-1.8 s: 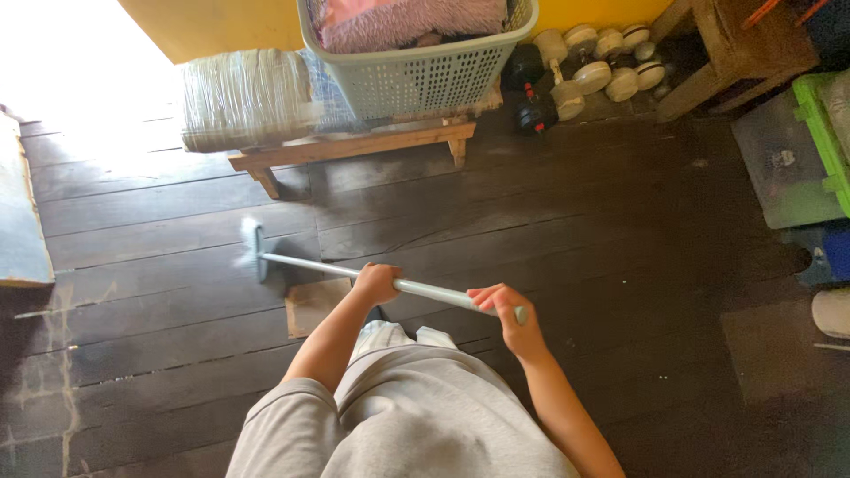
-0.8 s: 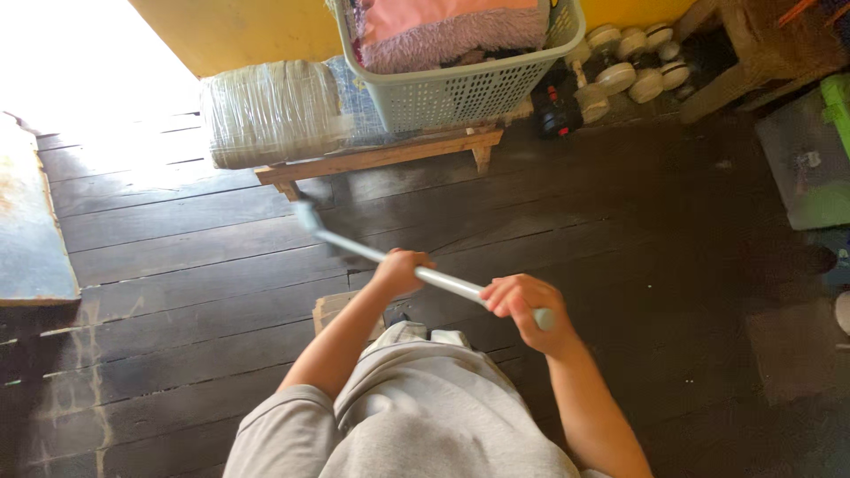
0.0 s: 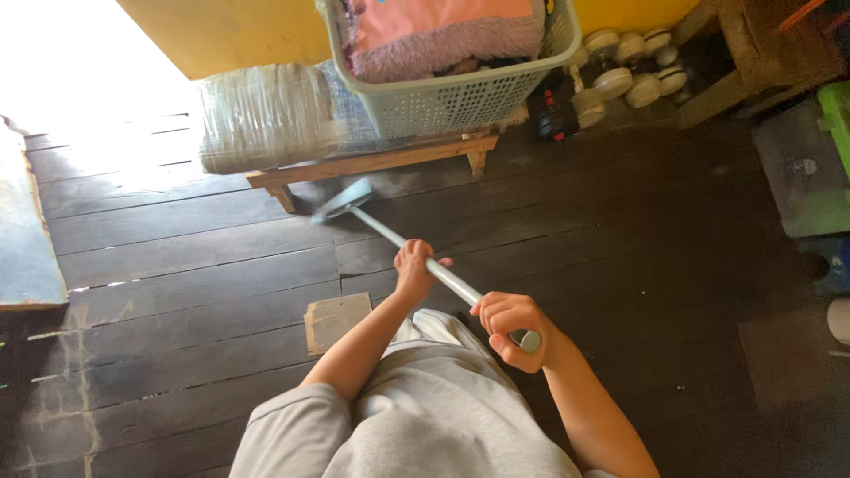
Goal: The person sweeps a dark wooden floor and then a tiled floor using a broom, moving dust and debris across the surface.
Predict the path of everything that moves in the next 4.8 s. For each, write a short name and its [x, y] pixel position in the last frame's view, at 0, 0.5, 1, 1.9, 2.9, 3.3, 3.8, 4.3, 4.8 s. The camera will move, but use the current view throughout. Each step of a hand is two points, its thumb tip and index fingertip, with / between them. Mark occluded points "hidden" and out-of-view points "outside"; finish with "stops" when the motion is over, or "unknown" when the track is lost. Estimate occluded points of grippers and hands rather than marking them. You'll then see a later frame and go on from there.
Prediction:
pale blue broom: [432, 267] [509, 236] [583, 263] [451, 275] [446, 274] [354, 263] [312, 370] [262, 316] [250, 292]
left hand: [450, 261]/[430, 253] [522, 247]/[502, 235] [569, 276]/[567, 262] [464, 284]/[464, 273] [454, 268]/[447, 267] [369, 259]/[357, 252] [345, 342]/[332, 348] [296, 272]/[281, 285] [289, 277]/[271, 282]
right hand: [497, 341]/[511, 343] [564, 309]/[578, 314] [741, 311]/[727, 340] [590, 269]/[572, 284] [555, 267]/[545, 279] [459, 210]/[460, 229] [328, 265]/[347, 289] [285, 409]/[306, 390] [248, 127]/[283, 162]

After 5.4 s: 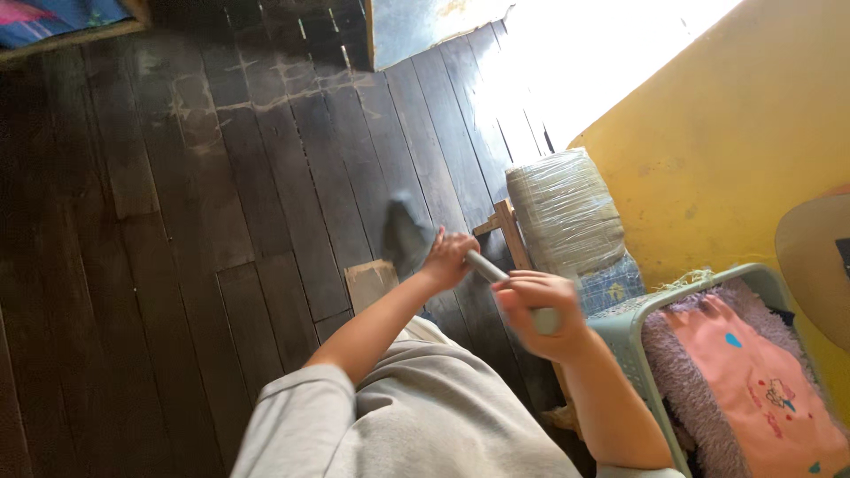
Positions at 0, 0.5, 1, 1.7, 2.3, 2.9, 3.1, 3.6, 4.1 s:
pale blue broom: [473, 259] [478, 258] [408, 265] [417, 173] [349, 171] [344, 113] [312, 118] [328, 119] [402, 55]
left hand: [475, 262]/[475, 251] [479, 264]/[475, 249] [407, 267]/[412, 259] [431, 193]/[427, 181] [365, 197]/[371, 190] [380, 148]/[379, 139] [341, 144]/[340, 135] [347, 143]/[348, 133] [419, 89]/[427, 94]
right hand: [502, 295]/[504, 305] [668, 295]/[641, 317] [494, 265]/[478, 269] [522, 164]/[511, 166] [365, 148]/[375, 175] [308, 96]/[331, 114] [406, 55]/[398, 95] [365, 78]/[360, 92] [366, 45]/[385, 45]

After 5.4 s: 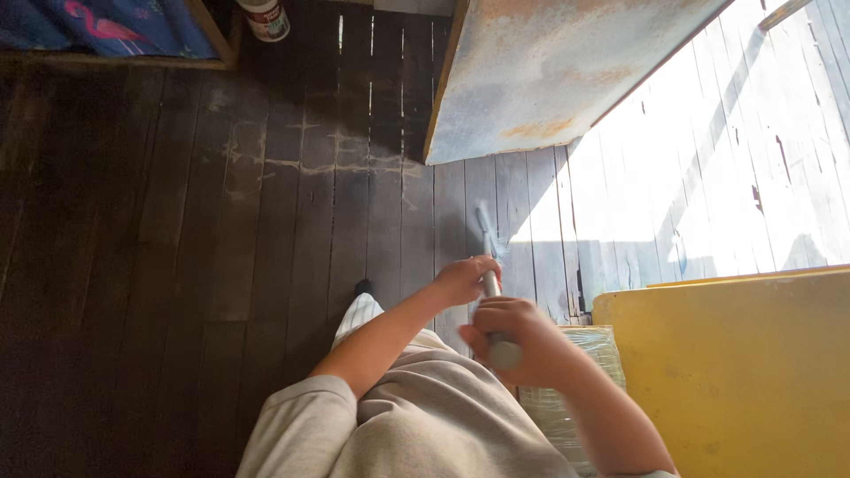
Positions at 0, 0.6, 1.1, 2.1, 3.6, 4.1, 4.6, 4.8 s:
pale blue broom: [491, 281] [379, 230] [447, 199] [403, 170] [519, 154] [574, 156] [561, 180] [573, 166]
left hand: [489, 285]/[495, 283] [387, 237]/[385, 228] [463, 204]/[467, 218] [406, 196]/[412, 189] [512, 185]/[521, 178] [555, 197]/[551, 187] [536, 210]/[540, 202] [547, 194]/[556, 189]
right hand: [465, 337]/[482, 343] [456, 240]/[447, 257] [388, 216]/[401, 225] [433, 173]/[425, 170] [498, 154]/[512, 162] [723, 158]/[703, 187] [610, 181]/[614, 199] [574, 175]/[595, 190]

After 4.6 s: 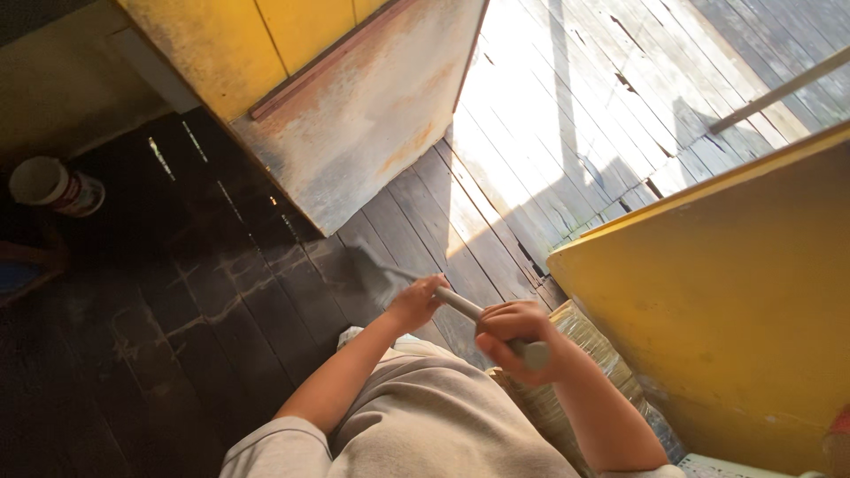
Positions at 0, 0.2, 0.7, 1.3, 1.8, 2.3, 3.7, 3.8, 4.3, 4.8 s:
pale blue broom: [445, 293] [448, 269] [525, 297] [479, 271] [486, 380] [476, 403] [467, 378] [460, 352] [531, 366] [502, 261]
left hand: [444, 298]/[443, 288] [446, 272]/[450, 263] [521, 313]/[529, 302] [467, 290]/[474, 282] [461, 404]/[478, 392] [450, 413]/[462, 409] [447, 368]/[459, 367] [445, 343]/[456, 342] [521, 386]/[521, 369] [493, 280]/[493, 271]
right hand: [483, 339]/[498, 354] [445, 349]/[474, 357] [680, 368]/[645, 386] [520, 327]/[501, 338] outside outside outside [489, 466]/[467, 470] [564, 466]/outside [545, 319]/[522, 334]

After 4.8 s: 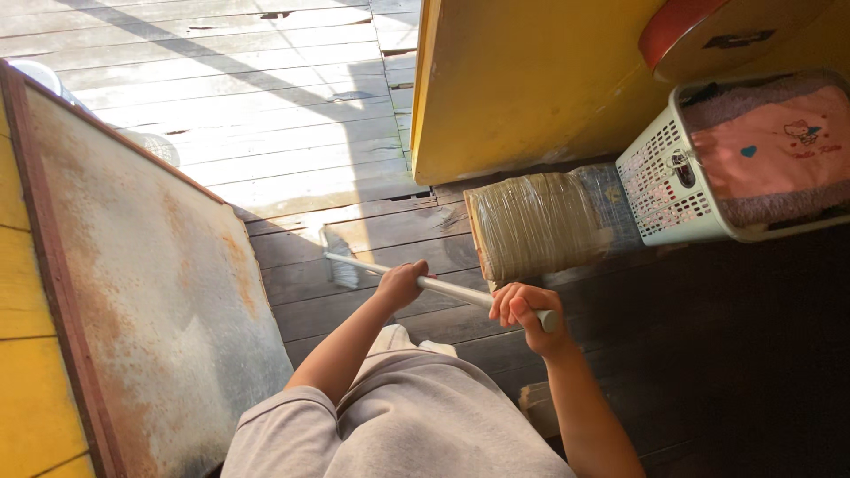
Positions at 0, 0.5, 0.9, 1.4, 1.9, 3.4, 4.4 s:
pale blue broom: [428, 281] [457, 240] [393, 251] [374, 211] [335, 247] [386, 257] [424, 250]
left hand: [434, 281]/[425, 276] [484, 243]/[467, 241] [414, 252]/[404, 259] [404, 205]/[390, 210] [366, 241]/[351, 250] [419, 259]/[414, 263] [439, 261]/[443, 256]
right hand: [516, 305]/[516, 324] [469, 289]/[490, 308] [457, 269]/[469, 288] [393, 270]/[416, 284] [391, 261]/[409, 283] [401, 266]/[417, 280] [479, 249]/[488, 271]

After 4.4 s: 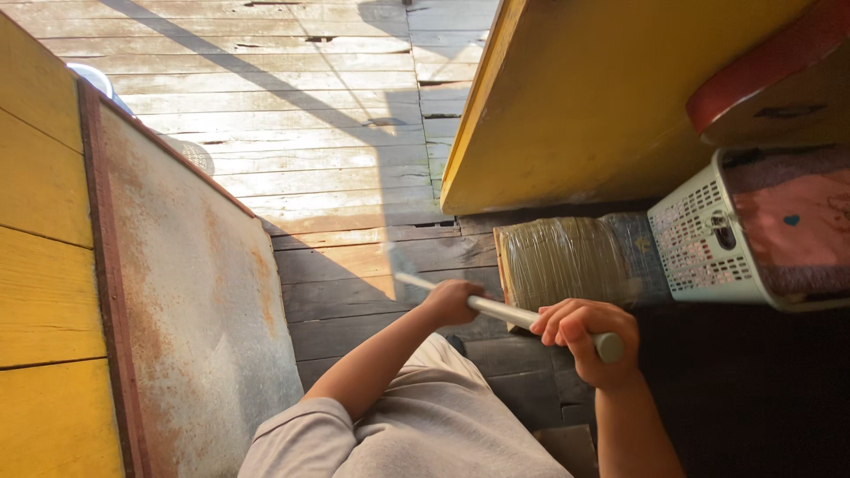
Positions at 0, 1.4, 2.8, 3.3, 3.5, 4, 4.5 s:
pale blue broom: [478, 303] [492, 282] [508, 444] [478, 445] outside outside outside
left hand: [482, 307]/[485, 303] [485, 284]/[482, 280] [528, 399]/[516, 394] [470, 423]/[470, 418] outside/[561, 471] outside [524, 462]/[515, 454]
right hand: [560, 325]/[562, 345] [633, 265]/[618, 288] outside outside outside outside outside

